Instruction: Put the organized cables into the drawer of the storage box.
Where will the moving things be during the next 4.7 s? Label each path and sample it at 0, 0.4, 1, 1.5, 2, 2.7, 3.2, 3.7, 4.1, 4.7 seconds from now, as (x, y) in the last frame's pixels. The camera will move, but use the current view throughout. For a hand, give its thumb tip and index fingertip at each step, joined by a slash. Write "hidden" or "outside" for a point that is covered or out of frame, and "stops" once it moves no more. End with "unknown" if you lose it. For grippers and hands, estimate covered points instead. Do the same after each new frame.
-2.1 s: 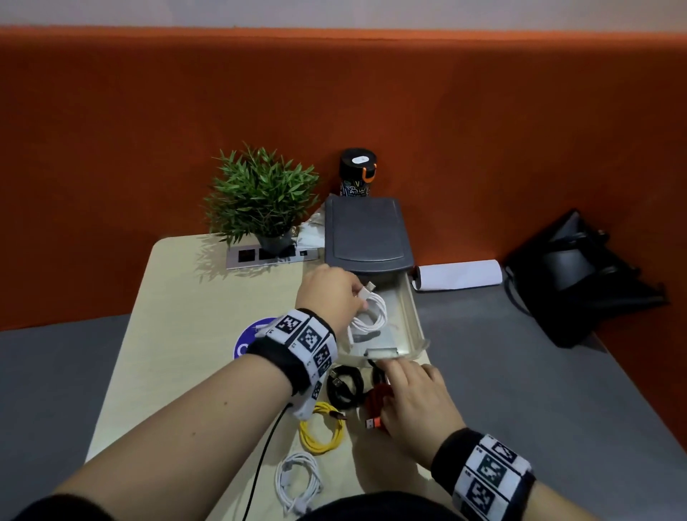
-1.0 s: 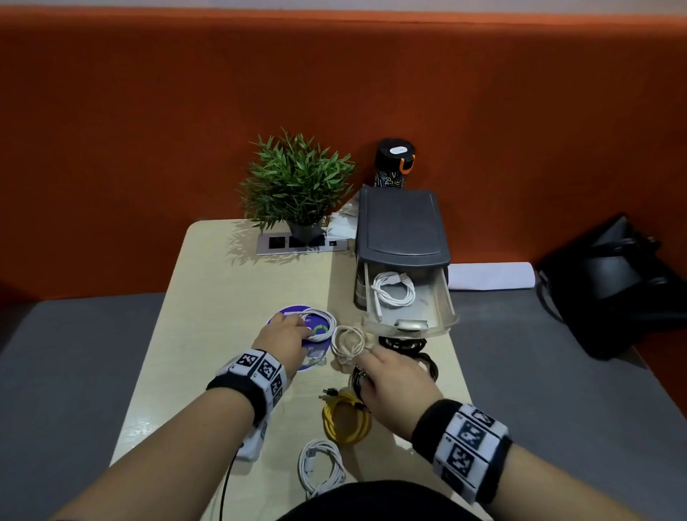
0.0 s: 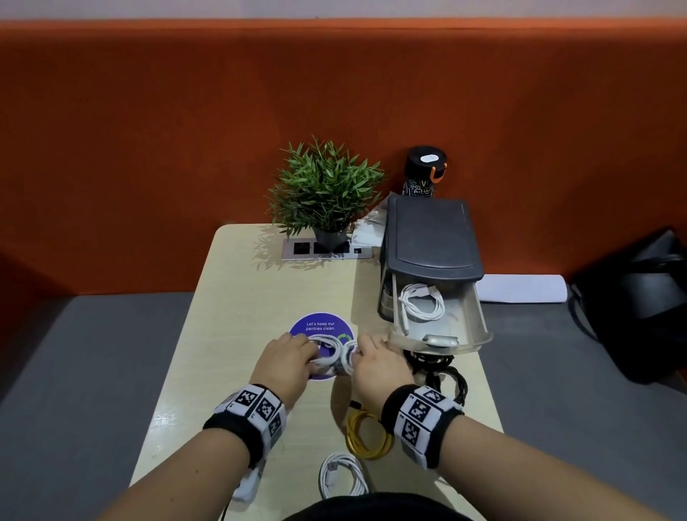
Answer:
coiled white cable: (324, 351) (352, 293) (460, 325) (446, 300) (431, 295) stops
off-white USB cable: (350, 356) (414, 340) (438, 388) (437, 386) (445, 334) (386, 322) (342, 310) (327, 305) (300, 303) (318, 308)
left hand: (318, 356)/(317, 352) (344, 309)/(343, 309) (443, 330)/(449, 330) (426, 301)/(434, 297) (411, 298)/(418, 309) (370, 315)/(378, 324) (319, 302)/(329, 308) (303, 295)/(311, 308) (266, 288)/(275, 297) (285, 306)/(291, 313)
right hand: (358, 365)/(355, 354) (418, 360)/(421, 363) (456, 414)/(454, 422) (452, 409)/(451, 411) (453, 352)/(458, 362) (402, 332)/(401, 310) (397, 299)/(389, 291) (374, 292)/(355, 300) (353, 314)/(339, 307) (375, 274)/(358, 290)

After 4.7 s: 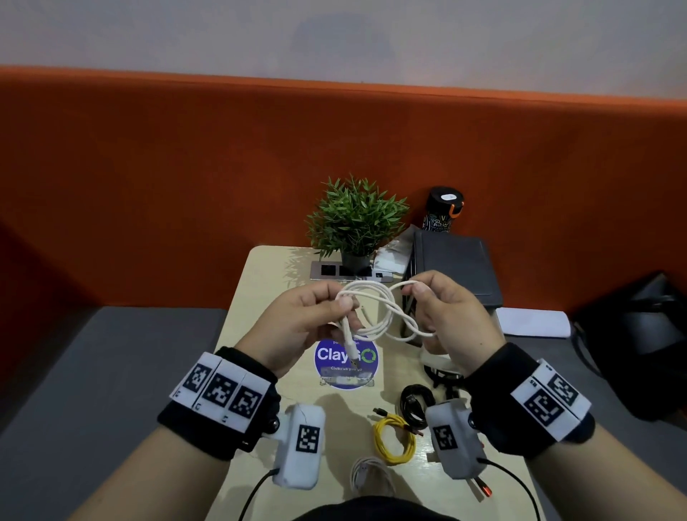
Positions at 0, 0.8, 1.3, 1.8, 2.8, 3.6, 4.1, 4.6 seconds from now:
off-white USB cable: (372, 308) (372, 305) (370, 295) (371, 295) (389, 320) (357, 306) (357, 298) (353, 292)
left hand: (352, 301)/(355, 308) (351, 284)/(346, 313) (342, 272)/(345, 304) (355, 276)/(350, 302) (386, 303)/(371, 318) (348, 287)/(343, 313) (335, 265)/(339, 301) (334, 264)/(344, 290)
right hand: (418, 284)/(404, 296) (421, 268)/(412, 284) (415, 277)/(400, 297) (407, 279)/(406, 289) (403, 284)/(401, 295) (479, 267)/(465, 277) (389, 300)/(371, 273) (383, 276)/(367, 272)

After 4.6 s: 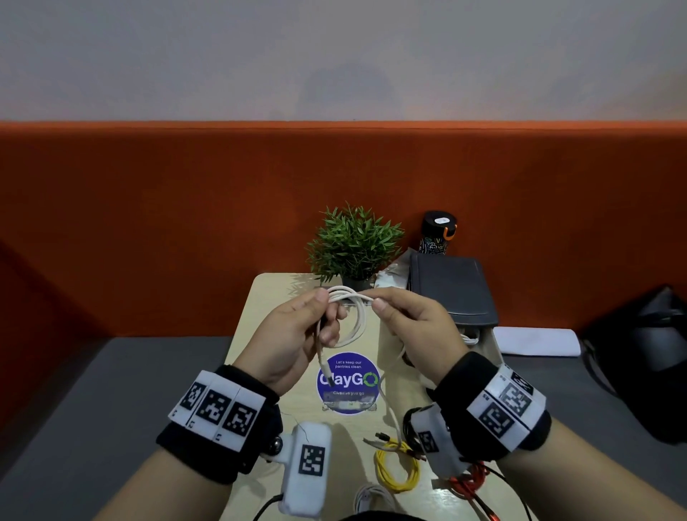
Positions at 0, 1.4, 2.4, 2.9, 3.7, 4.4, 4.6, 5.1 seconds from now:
off-white USB cable: (345, 315) (353, 306) (356, 334) (360, 338) (348, 332) (322, 307) (326, 304) (349, 308)
left hand: (325, 289)/(336, 313) (338, 287)/(351, 307) (352, 313)/(353, 343) (347, 305)/(355, 343) (330, 298)/(335, 325) (309, 268)/(316, 298) (311, 264)/(315, 297) (340, 275)/(338, 307)
right hand: (373, 299)/(357, 296) (364, 297)/(353, 266) (347, 335)/(349, 337) (361, 298)/(350, 295) (342, 337)/(336, 303) (394, 329)/(368, 332) (382, 323)/(379, 315) (378, 313)/(372, 312)

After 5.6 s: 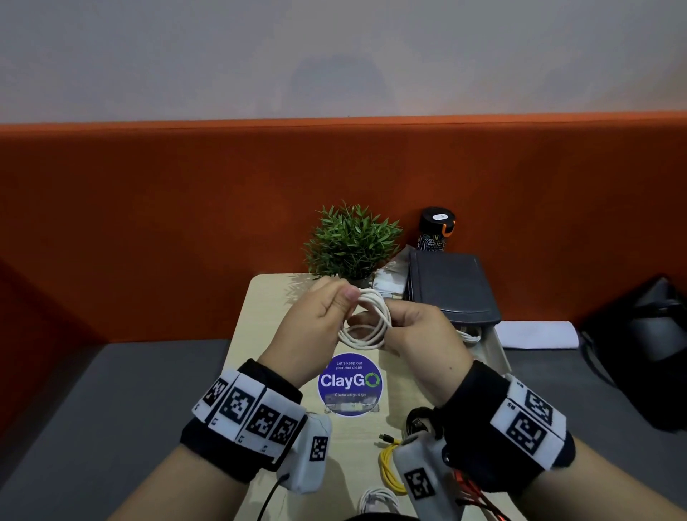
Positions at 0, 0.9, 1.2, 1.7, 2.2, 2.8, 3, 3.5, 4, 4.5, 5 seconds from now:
left hand: (357, 286)/(354, 316) (352, 286)/(349, 320) (350, 289)/(344, 323) (358, 289)/(349, 320) (345, 294)/(346, 324) (356, 355)/(359, 334) (352, 352)/(358, 338) (355, 335)/(354, 324) (357, 320)/(351, 315) (367, 326)/(356, 323) (364, 325)/(363, 313)
right hand: (374, 334)/(347, 314) (370, 318)/(360, 312) (363, 328)/(351, 327) (347, 333)/(354, 344) (367, 346)/(358, 327) (374, 349)/(363, 334) (376, 352)/(368, 338) (370, 347)/(369, 336) (368, 354)/(367, 336) (373, 325)/(371, 331) (370, 334)/(372, 338)

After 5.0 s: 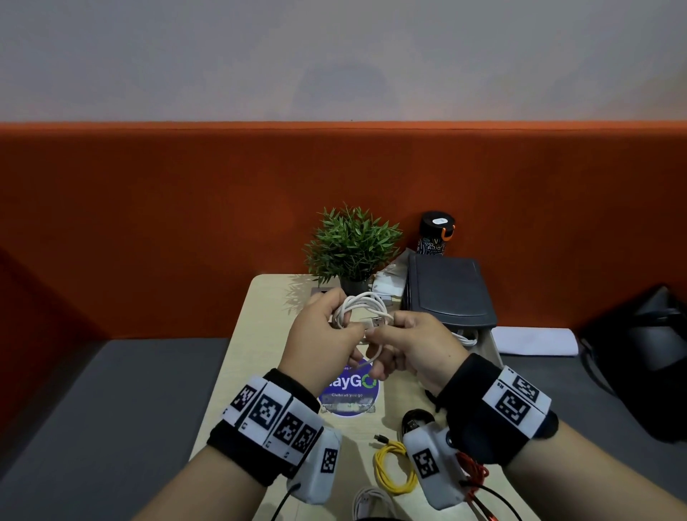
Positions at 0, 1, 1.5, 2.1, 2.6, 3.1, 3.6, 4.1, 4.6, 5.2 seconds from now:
off-white USB cable: (363, 316) (361, 309) (360, 311) (359, 306) (361, 303) (360, 308) (342, 323) (368, 379) (447, 368) (456, 349)
clear plastic drawer: (481, 345) (481, 345) (481, 345) (481, 345) (481, 345) (481, 345) (481, 345) (481, 345) (481, 345) (472, 356)
left hand: (360, 324)/(359, 313) (362, 317)/(342, 323) (357, 318)/(346, 322) (355, 318)/(359, 312) (363, 320)/(362, 310) (361, 328)/(353, 320) (345, 340)/(342, 337) (368, 380)/(365, 333) (428, 358)/(428, 341) (443, 391)/(445, 367)
right hand: (366, 333)/(367, 337) (368, 317)/(372, 318) (363, 320)/(370, 320) (371, 331)/(378, 304) (369, 324)/(369, 305) (367, 325)/(362, 303) (354, 338)/(352, 320) (388, 369)/(384, 368) (456, 369)/(455, 363) (464, 350)/(469, 343)

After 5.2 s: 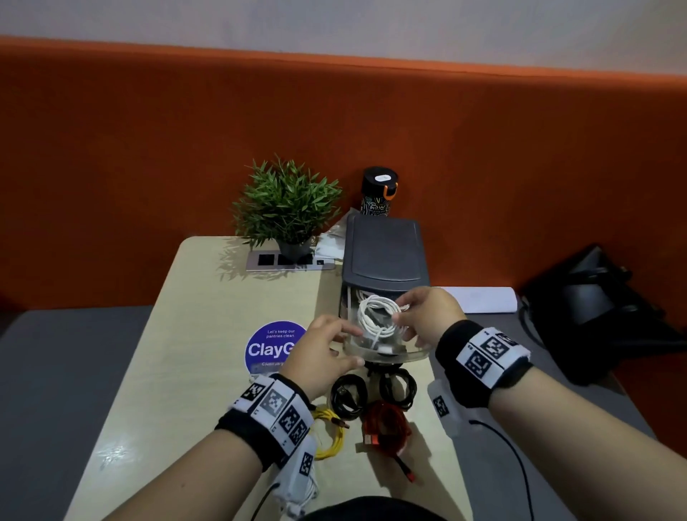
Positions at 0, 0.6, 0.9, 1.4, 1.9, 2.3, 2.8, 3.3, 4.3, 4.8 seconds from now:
clear plastic drawer: (384, 328) (383, 324) (387, 314) (387, 296) stops
clear plastic drawer: hidden hidden hidden (376, 312) (379, 312) (381, 320) (382, 324) (382, 324) (385, 329) (387, 348)
coiled black cable: (348, 396) (348, 396) (348, 396) (348, 396) (348, 396) (348, 396) (348, 396) (352, 393) (340, 399) (323, 348)
bundled black cable: (382, 366) (382, 366) (382, 366) (382, 366) (382, 366) (382, 366) (379, 358) (386, 368) (388, 374) (399, 416)
left hand: (366, 359)/(368, 336) (363, 342)/(361, 336) (363, 332)/(365, 279) (339, 305)/(364, 267) (332, 306)/(361, 272) (328, 309)/(360, 273) (333, 343)/(347, 342) (329, 402)/(357, 383) (326, 403)/(336, 389) (306, 368)/(312, 352)
right hand: (393, 316)/(398, 309) (377, 334)/(382, 328) (400, 327)/(400, 327) (401, 311)/(389, 301) (400, 346)/(380, 311) (402, 367)/(385, 337) (400, 371)/(382, 353) (400, 377)/(387, 370) (390, 373)/(389, 369) (397, 414)/(393, 406)

